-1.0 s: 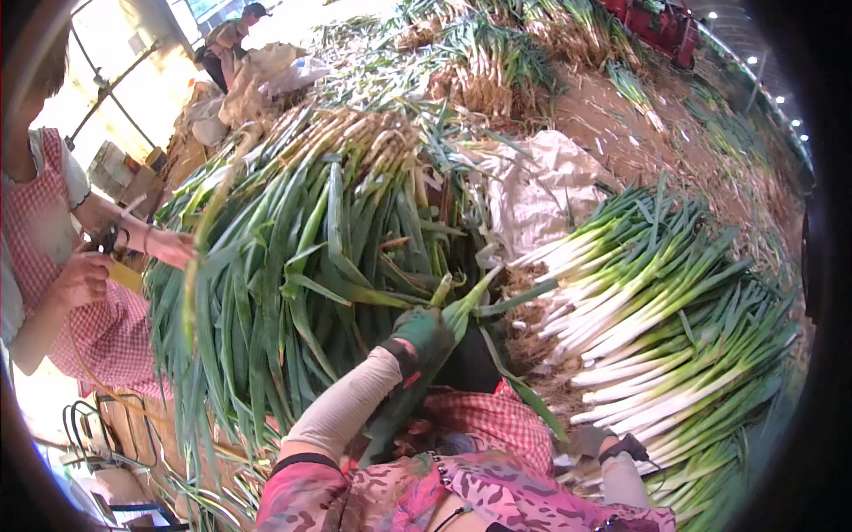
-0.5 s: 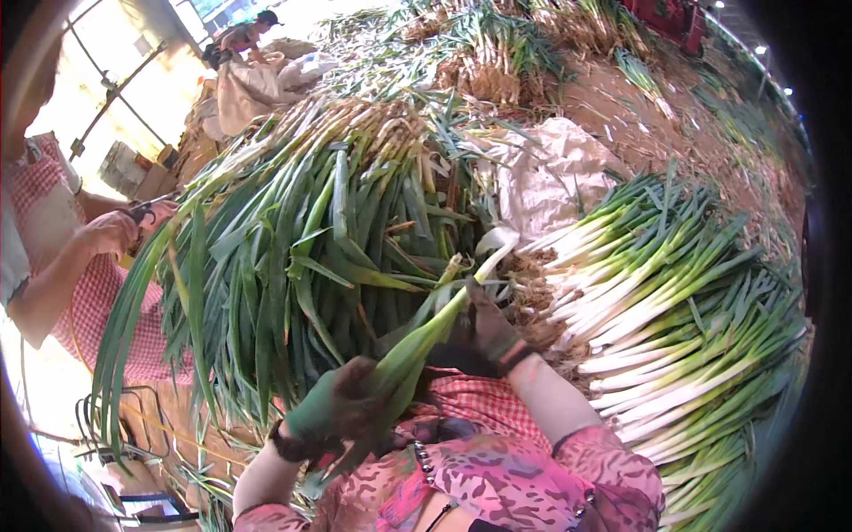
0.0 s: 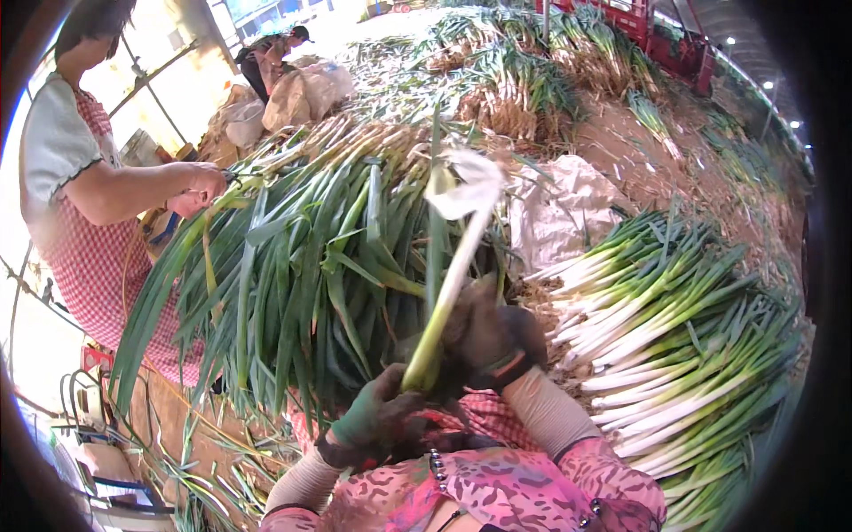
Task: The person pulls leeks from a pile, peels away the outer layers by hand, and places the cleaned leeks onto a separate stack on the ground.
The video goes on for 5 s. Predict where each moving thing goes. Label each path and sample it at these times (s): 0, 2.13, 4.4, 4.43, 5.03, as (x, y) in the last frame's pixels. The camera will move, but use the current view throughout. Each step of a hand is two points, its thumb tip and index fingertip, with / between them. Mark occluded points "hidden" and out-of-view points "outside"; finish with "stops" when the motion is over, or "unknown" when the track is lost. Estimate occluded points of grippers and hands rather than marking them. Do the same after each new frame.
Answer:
pair of leeks: (426, 352) (407, 329) (325, 293) (331, 291) (380, 302)
left hand: (422, 395)/(421, 377) (405, 358)/(412, 355) (329, 324)/(330, 301) (337, 316)/(335, 294) (376, 336)/(388, 315)
right hand: (459, 292)/(441, 291) (426, 374)/(410, 365) (351, 292)/(341, 277) (352, 289)/(341, 276) (505, 163)/(479, 159)

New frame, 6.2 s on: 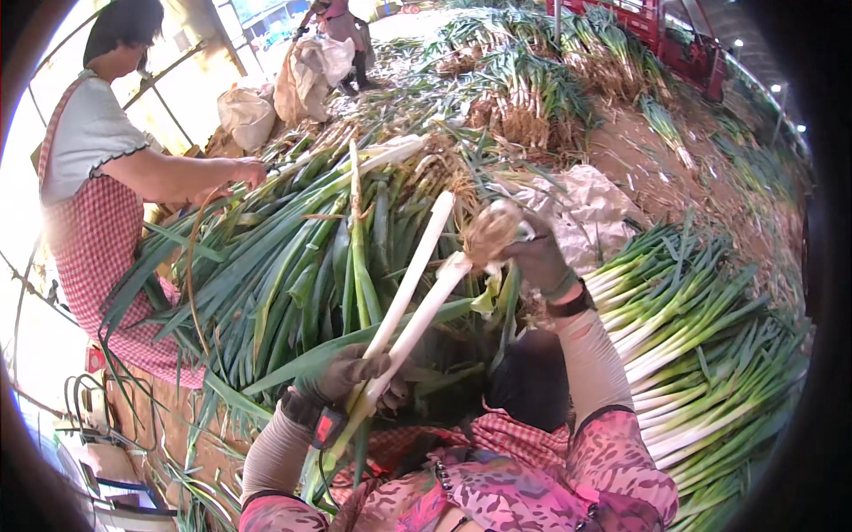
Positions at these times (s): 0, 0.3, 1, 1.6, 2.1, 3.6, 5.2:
pair of leeks: (382, 356) (386, 353) (390, 349) (362, 340) (375, 338) (755, 276) (658, 338)
leek outer skin and leaves: (495, 259) (542, 249) (554, 236) (618, 353) (324, 25) hidden hidden
left hand: (390, 359)/(400, 364) (399, 362)/(404, 360) (396, 366)/(395, 355) (368, 355)/(373, 349) (379, 359)/(381, 349) (343, 317)/(341, 291) (424, 360)/(430, 349)
right hand: (504, 246)/(496, 221) (576, 225)/(568, 204) (585, 194)/(583, 187) (644, 378)/(652, 373) (342, 37)/outside (783, 308)/(803, 290) (660, 357)/(675, 355)

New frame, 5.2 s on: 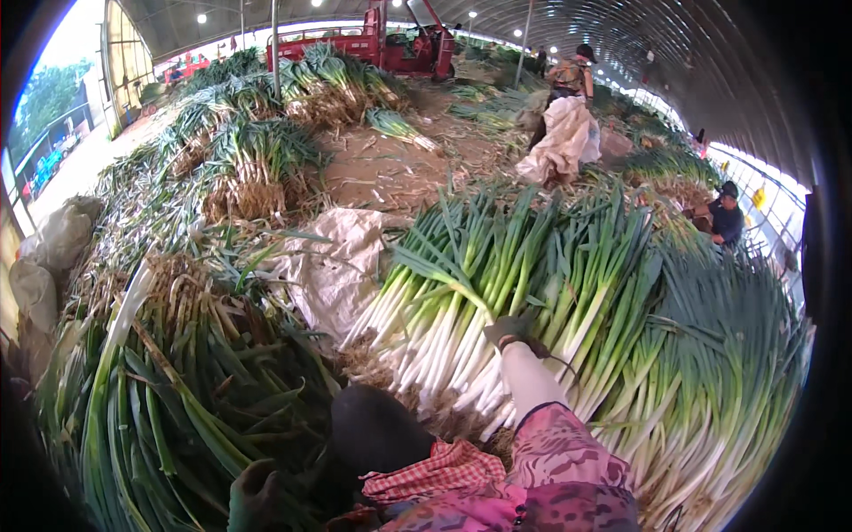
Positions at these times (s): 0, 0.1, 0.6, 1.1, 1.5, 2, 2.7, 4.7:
pair of leeks: (482, 309) (501, 310) hidden hidden hidden hidden hidden hidden
single peeled leek: hidden hidden (470, 337) (464, 343) (384, 399) (392, 394) (517, 322) hidden
left hand: (274, 474)/(273, 461) (283, 473)/(282, 459) (323, 472)/(322, 460) (323, 469)/(324, 456) (382, 422)/(391, 418) (396, 448)/(395, 417) (310, 469)/(311, 454) outside/(191, 520)
right hand: (494, 322)/(509, 309) (506, 320)/(514, 302) (486, 363)/(500, 352) (459, 378)/(463, 384) (371, 470)/(389, 488) (388, 328)/(373, 337) (526, 331)/(543, 320) (226, 457)/(209, 451)

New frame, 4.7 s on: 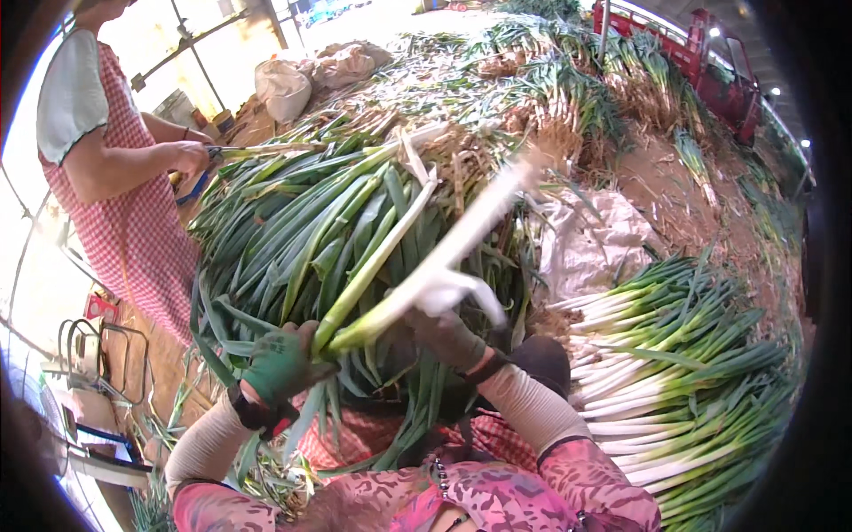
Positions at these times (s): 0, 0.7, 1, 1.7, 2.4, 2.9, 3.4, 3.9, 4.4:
pair of leeks: (339, 330) (354, 315) (373, 297) (342, 322) (362, 314) (393, 401) (348, 389) (364, 372) (400, 382)
leek outer skin and leaves: hidden hidden hidden hidden (399, 245) (450, 173) (574, 183) (557, 183) (452, 184)
left hand: (333, 365)/(316, 329) (338, 337)/(341, 322) (378, 335)/(359, 293) (345, 368)/(352, 346) (379, 358)/(370, 311) (394, 445)/(406, 390) (361, 425)/(358, 383) (375, 407)/(365, 369) (397, 410)/(390, 383)
right hand: (412, 308)/(397, 294) (481, 255)/(464, 250) (442, 219)/(439, 225) (399, 306)/(386, 287) (389, 278)/(382, 273) (498, 175)/(461, 168) (584, 174)/(572, 172) (540, 192)/(531, 177) (476, 205)/(476, 191)

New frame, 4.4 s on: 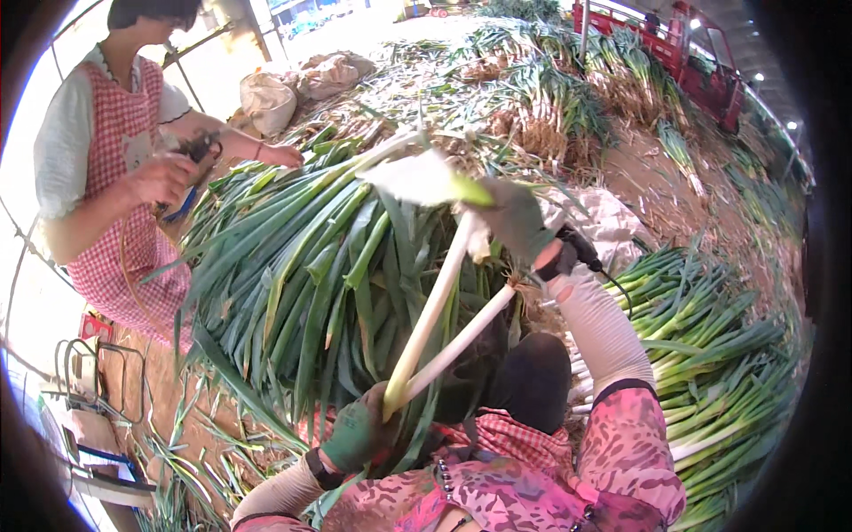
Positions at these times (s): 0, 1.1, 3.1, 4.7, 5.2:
pair of leeks: (403, 386) (380, 373) (676, 406) hidden hidden
leek outer skin and leaves: (446, 186) (493, 164) hidden hidden hidden
left hand: (402, 413)/(393, 387) (385, 398)/(372, 372) (357, 318)/(360, 293) (412, 204)/(388, 150) (360, 218)/(333, 211)
right hand: (471, 206)/(470, 193) (550, 111)/(543, 92) (621, 414)/(636, 403) (614, 413)/(613, 415) (603, 421)/(606, 420)

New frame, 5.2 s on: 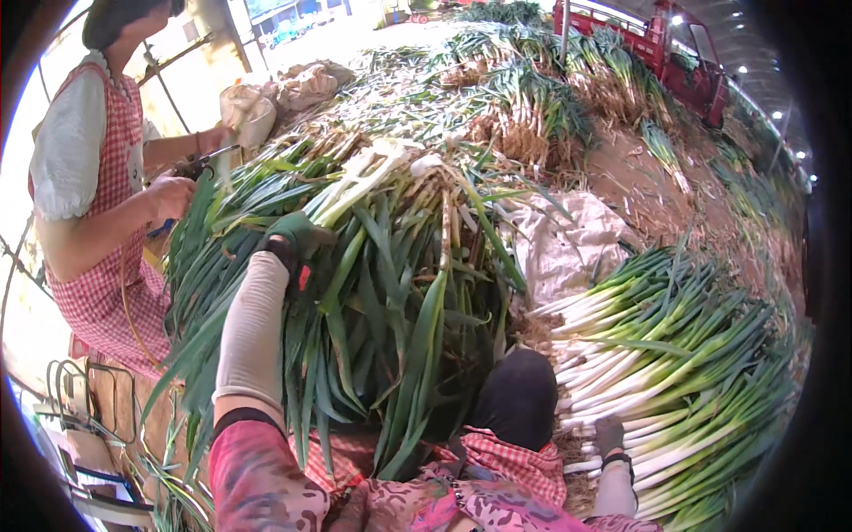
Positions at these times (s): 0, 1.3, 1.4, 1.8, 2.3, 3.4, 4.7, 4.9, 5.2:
pair of leeks: (324, 213) (373, 350) (383, 346) (344, 351) (346, 360) (343, 376) (339, 406) (323, 418) (348, 415)
white leek skin: hidden hidden hidden hidden hidden (387, 327) (482, 216) (524, 224) (432, 252)
left hand: (333, 238)/(306, 231) (374, 362)/(368, 337) (400, 379)/(387, 351) (356, 379)/(360, 368) (321, 328)/(342, 336) (365, 386)/(357, 362) (353, 430)/(357, 414) (335, 447)/(338, 429) (360, 445)/(359, 422)
right hand: (594, 426)/(597, 424) (401, 312)/(406, 298) (394, 312)/(393, 303) (443, 306)/(437, 308) (357, 354)/(355, 338) (388, 319)/(387, 319) (499, 233)/(499, 229) (530, 223)/(524, 219) (438, 292)/(428, 251)

